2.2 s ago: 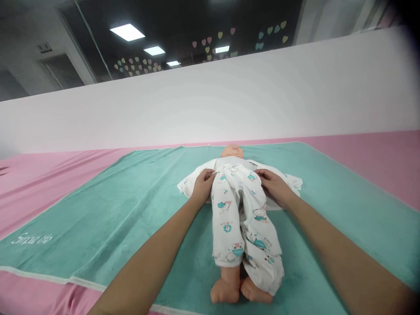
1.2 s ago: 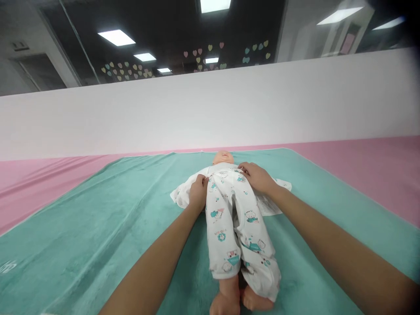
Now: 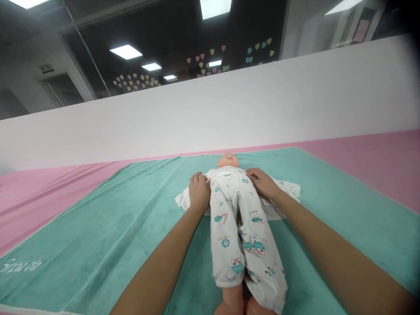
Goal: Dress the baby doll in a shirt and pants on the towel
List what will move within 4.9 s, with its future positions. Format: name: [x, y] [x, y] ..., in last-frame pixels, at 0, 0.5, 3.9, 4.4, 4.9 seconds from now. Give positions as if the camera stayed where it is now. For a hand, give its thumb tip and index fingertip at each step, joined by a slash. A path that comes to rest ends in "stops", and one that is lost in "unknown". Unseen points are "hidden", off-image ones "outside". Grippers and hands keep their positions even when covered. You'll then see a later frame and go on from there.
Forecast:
left hand: [208, 182]/[209, 182] [214, 193]/[213, 186] [217, 189]/[220, 188] [215, 189]/[217, 188] [216, 196]/[219, 189]
right hand: [249, 176]/[248, 180] [254, 190]/[248, 187] [244, 190]/[239, 184] unknown

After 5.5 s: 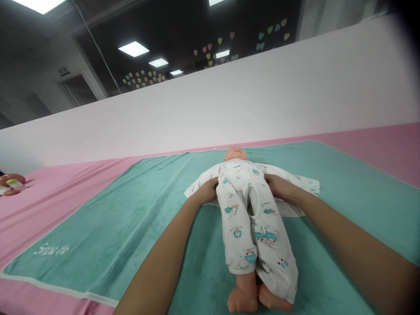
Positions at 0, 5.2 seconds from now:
left hand: [224, 190]/[230, 185] [231, 205]/[232, 198]
right hand: [262, 190]/[255, 186] [267, 204]/[260, 196]

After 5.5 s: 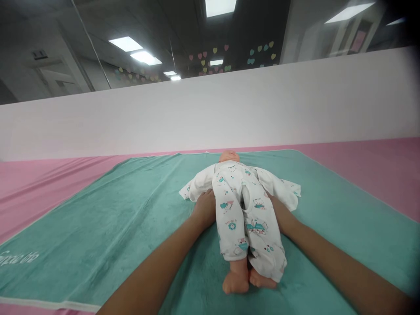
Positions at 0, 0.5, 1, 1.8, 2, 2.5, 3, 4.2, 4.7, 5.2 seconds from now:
white printed baby shirt: [235, 171] [235, 171] [233, 173] [231, 174] [232, 174] [233, 174] [231, 173] [230, 177] [227, 179] [230, 180]

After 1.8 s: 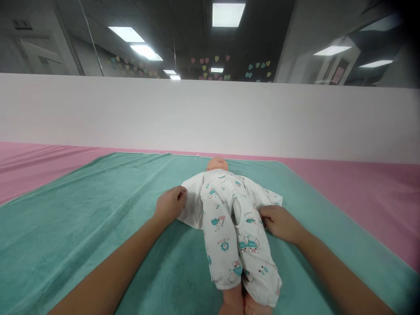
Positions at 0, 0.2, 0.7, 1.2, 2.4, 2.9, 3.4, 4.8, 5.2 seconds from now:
white printed baby pants: [235, 229] [235, 229] [235, 229] [235, 229] [235, 229] [235, 229] [235, 229] [238, 241] [247, 251]
white printed baby shirt: [220, 179] [220, 180] [221, 179] [220, 179] [219, 183] [215, 184] [218, 186] stops
left hand: [184, 192]/[187, 194] [178, 188]/[176, 188] [177, 188]/[175, 187] [177, 188]/[177, 188] [170, 184]/[171, 192] [172, 185]/[173, 193] [176, 189]/[172, 193] [209, 210]/[207, 213] [238, 306]/[235, 297]
right hand: [271, 220]/[267, 227] [268, 207]/[263, 211] [267, 201]/[273, 209] [257, 201]/[254, 198] [235, 168]/[233, 165] [219, 203]/[214, 188] [241, 210]/[232, 204] outside/[265, 291] outside

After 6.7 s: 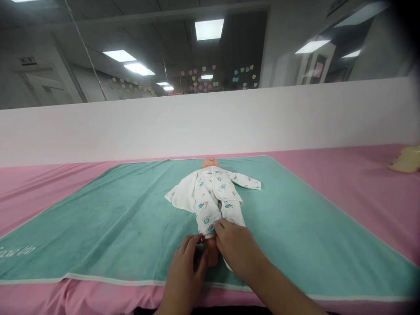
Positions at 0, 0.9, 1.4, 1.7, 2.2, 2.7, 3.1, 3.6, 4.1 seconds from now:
white printed baby pants: [215, 214] [217, 230] [217, 227] [219, 223] [218, 221] [216, 225] [216, 229] stops
left hand: [204, 251]/[204, 238] [190, 283]/[196, 284] unknown
right hand: [221, 236]/[217, 236] [229, 288]/[224, 290] [227, 278]/[221, 267] [251, 258]/[234, 254] [236, 276]/[226, 272] [228, 287]/[222, 289] [222, 194]/[214, 188] [208, 179]/[212, 169] [208, 178]/[212, 169]

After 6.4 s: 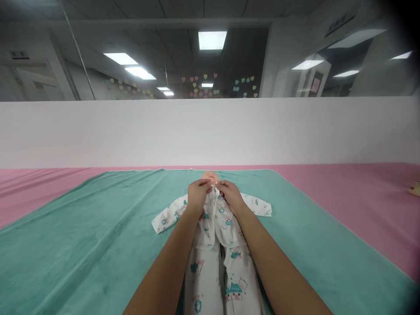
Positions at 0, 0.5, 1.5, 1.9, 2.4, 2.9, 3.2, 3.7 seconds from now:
left hand: [210, 184]/[212, 182] [209, 191]/[214, 188] [211, 188]/[213, 188] [210, 186]/[211, 186] [210, 189]/[210, 186] [209, 188]/[208, 186] [209, 190]/[208, 186] [210, 193]/[209, 187]

